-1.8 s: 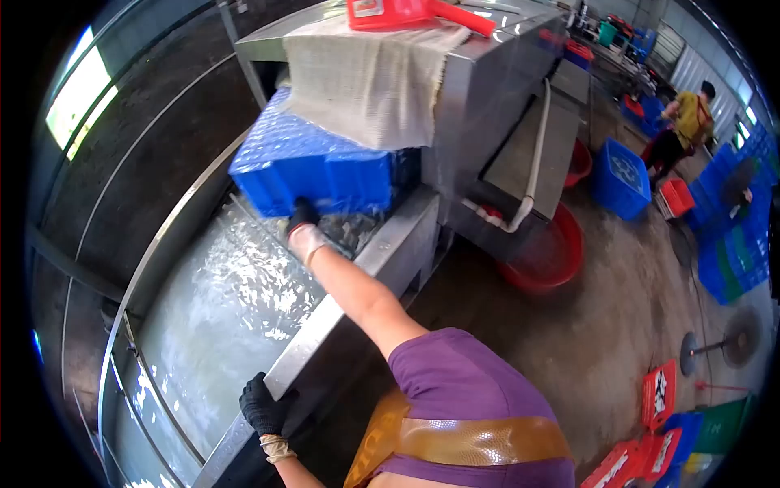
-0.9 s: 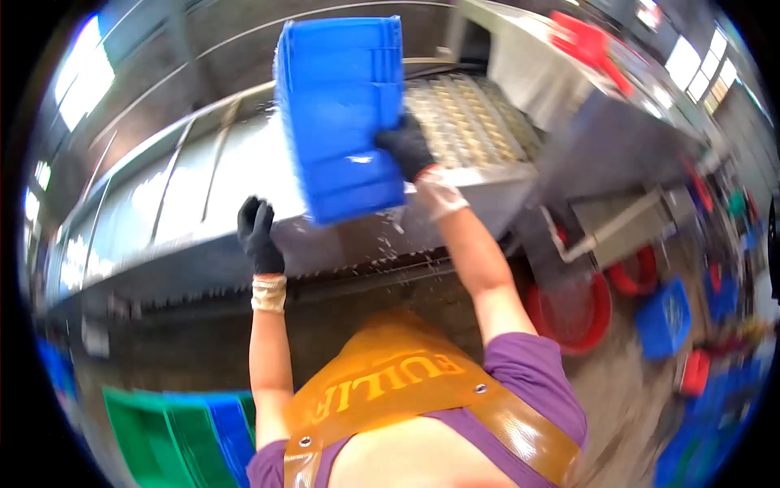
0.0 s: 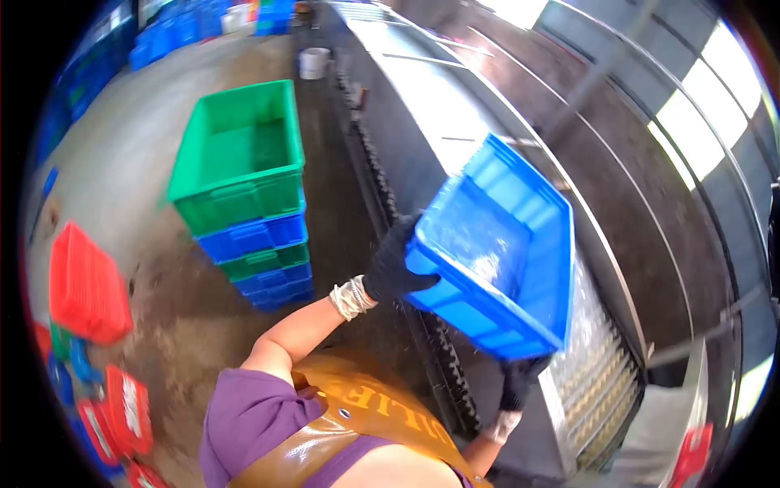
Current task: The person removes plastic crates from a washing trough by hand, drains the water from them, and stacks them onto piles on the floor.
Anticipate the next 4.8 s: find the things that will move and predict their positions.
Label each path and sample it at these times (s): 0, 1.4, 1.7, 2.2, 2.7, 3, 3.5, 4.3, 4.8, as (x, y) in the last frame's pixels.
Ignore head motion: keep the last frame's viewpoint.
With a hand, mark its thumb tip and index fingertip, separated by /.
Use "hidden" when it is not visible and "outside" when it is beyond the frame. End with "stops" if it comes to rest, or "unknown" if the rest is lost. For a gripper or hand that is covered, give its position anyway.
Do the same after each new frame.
blue plastic crate: (500, 250) (238, 115) (241, 129) stops
blue plastic crate: hidden hidden hidden (608, 458) (608, 458) (608, 458) hidden hidden (616, 402)
left hand: (437, 278)/(422, 215) (196, 183)/(168, 175) (259, 259)/(240, 258) (471, 307)/(480, 299) (556, 384)/(569, 373) (545, 388)/(556, 379) (554, 390)/(559, 383) (557, 383)/(558, 377) (555, 376)/(566, 372)
right hand: (511, 354)/(547, 345) (286, 183)/(302, 150) (368, 318)/(368, 310) (463, 399)/(471, 398) (555, 455)/(564, 456) (601, 410)/(610, 411) (585, 305)/(592, 300) (580, 308)/(585, 302) (606, 401)/(605, 390)

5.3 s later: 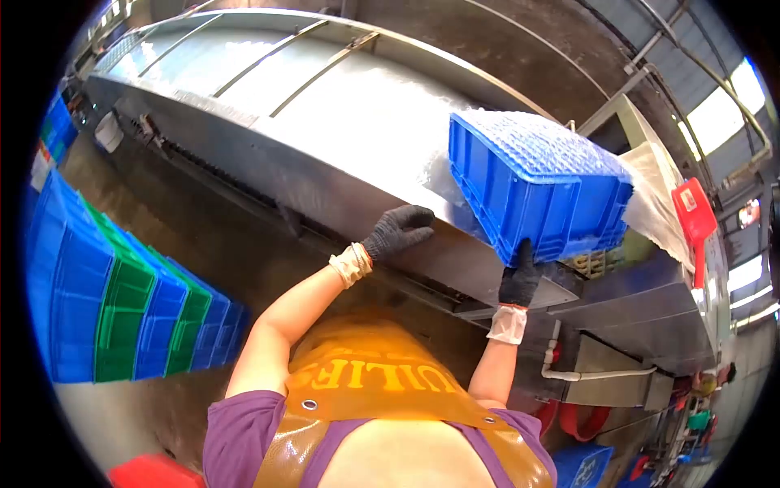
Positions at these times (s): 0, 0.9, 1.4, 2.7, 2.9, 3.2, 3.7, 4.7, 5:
blue plastic crate: (539, 183) (346, 115) (324, 148) hidden hidden hidden hidden hidden hidden
left hand: (428, 232)/(431, 212) (259, 167)/(213, 71) (268, 235)/(210, 190) unknown
right hand: (528, 245)/(538, 238) (416, 222)/(417, 204) (422, 230)/(451, 185) (55, 247)/(57, 193) (56, 242)/(54, 186) (52, 225)/(54, 182) (223, 310)/(220, 303) (574, 303)/(578, 298) (589, 248)/(610, 251)

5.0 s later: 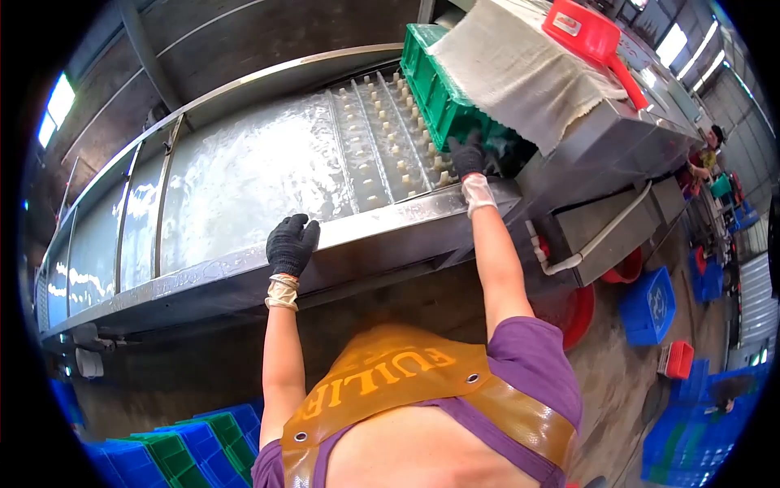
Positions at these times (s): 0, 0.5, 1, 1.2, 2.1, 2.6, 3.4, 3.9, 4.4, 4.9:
green plastic crate: (457, 98) (402, 95) (339, 91) (298, 130) (153, 331) hidden hidden hidden hidden hidden
blue plastic crate: hidden hidden (402, 150) (402, 150) (402, 150) (402, 150) (402, 150) (426, 96) (428, 85) (308, 141)
left hand: (313, 225)/(305, 222) (307, 226)/(298, 223) (292, 234)/(282, 221) (257, 252)/(227, 243) (184, 426)/(124, 428) unknown
right hand: (450, 139)/(478, 124) (429, 139)/(418, 131) (405, 88)/(392, 74) (342, 109)/(347, 87) (282, 313)/(276, 266) unknown

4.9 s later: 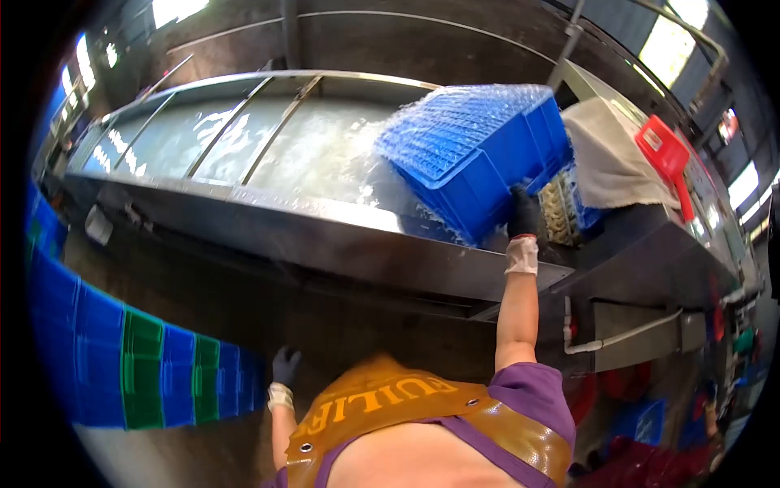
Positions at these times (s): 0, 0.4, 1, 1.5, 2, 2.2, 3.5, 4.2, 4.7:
blue plastic crate: (100, 356) (100, 356) (100, 356) (100, 356) (100, 356) (100, 356) (130, 357) (80, 330) (74, 326)
blue plastic crate: (478, 156) (204, 195) (121, 322) hidden hidden hidden hidden hidden hidden
stack of blue and green crates: (144, 366) (144, 366) (144, 366) (144, 366) (144, 366) (144, 366) (147, 368) (69, 329) (63, 328)
left hand: (299, 354)/(292, 347) (249, 330)/(216, 307) (248, 303)/(194, 284) unknown
right hand: (509, 189)/(512, 188) (376, 196)/(386, 170) (357, 247)/(384, 197) (256, 150)/(271, 115) unknown

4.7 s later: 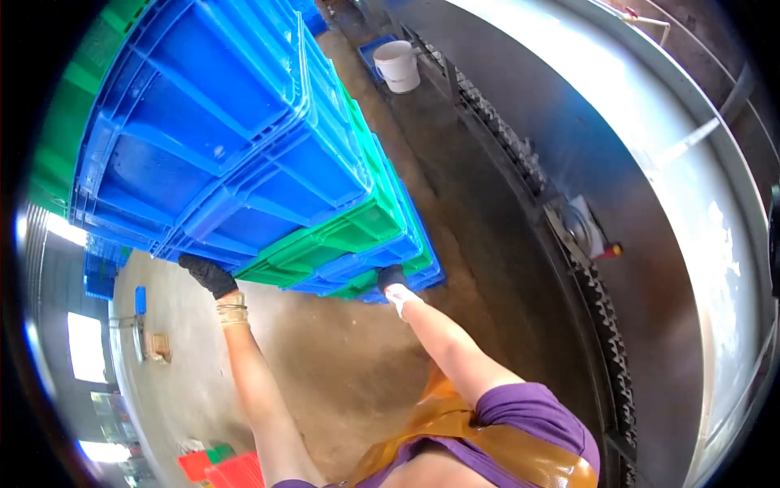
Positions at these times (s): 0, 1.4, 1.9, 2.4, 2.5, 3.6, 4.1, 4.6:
blue plastic crate: (280, 201) (291, 228) (296, 216) (299, 217) (298, 215) (317, 211) hidden hidden
blue plastic crate: (195, 122) (221, 123) (222, 120) (229, 107) (228, 100) (283, 93) hidden hidden
green plastic crate: (71, 110) (110, 67) (131, 40) (134, 34) (131, 33) (173, 19) hidden hidden
stack of blue and green crates: (250, 171) (255, 176) (256, 159) (262, 153) (260, 153) (293, 221) hidden hidden
left hand: (192, 257)/(183, 246) (197, 272)/(202, 256) (195, 265)/(202, 242) (199, 261)/(205, 242) (200, 260)/(204, 242) (322, 454)/(317, 446) outside outside
right hand: (374, 266)/(378, 262) (381, 288)/(385, 284) (379, 288)/(383, 285) (385, 299)/(388, 297) (385, 300)/(388, 298) (346, 372)/(348, 368) outside outside

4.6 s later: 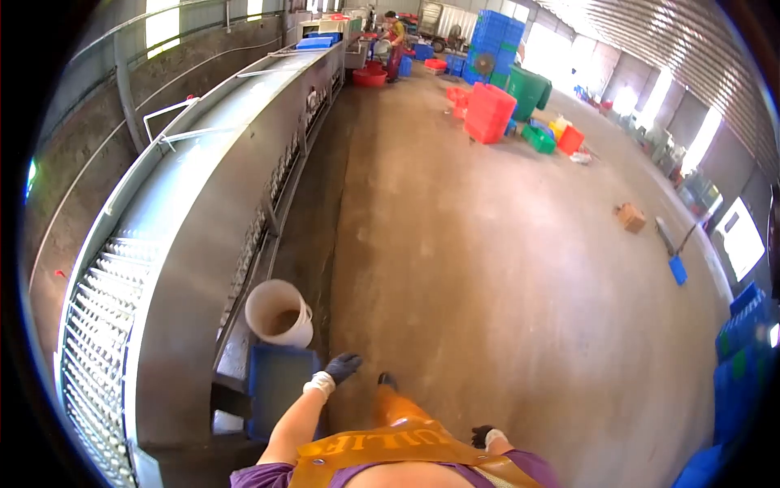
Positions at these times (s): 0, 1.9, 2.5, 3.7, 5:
blue plastic crate: (314, 43) (314, 43) (314, 43) (324, 36) (373, 51)
left hand: (358, 362)/(358, 361) (343, 98)/(341, 101) (341, 49)/(336, 46) (321, 40)/(317, 39) (384, 63)/(385, 65)
right hand: (475, 436)/(472, 433) (401, 131)/(403, 133) (373, 82)/(373, 83) (326, 52)/(325, 54) (367, 59)/(364, 59)

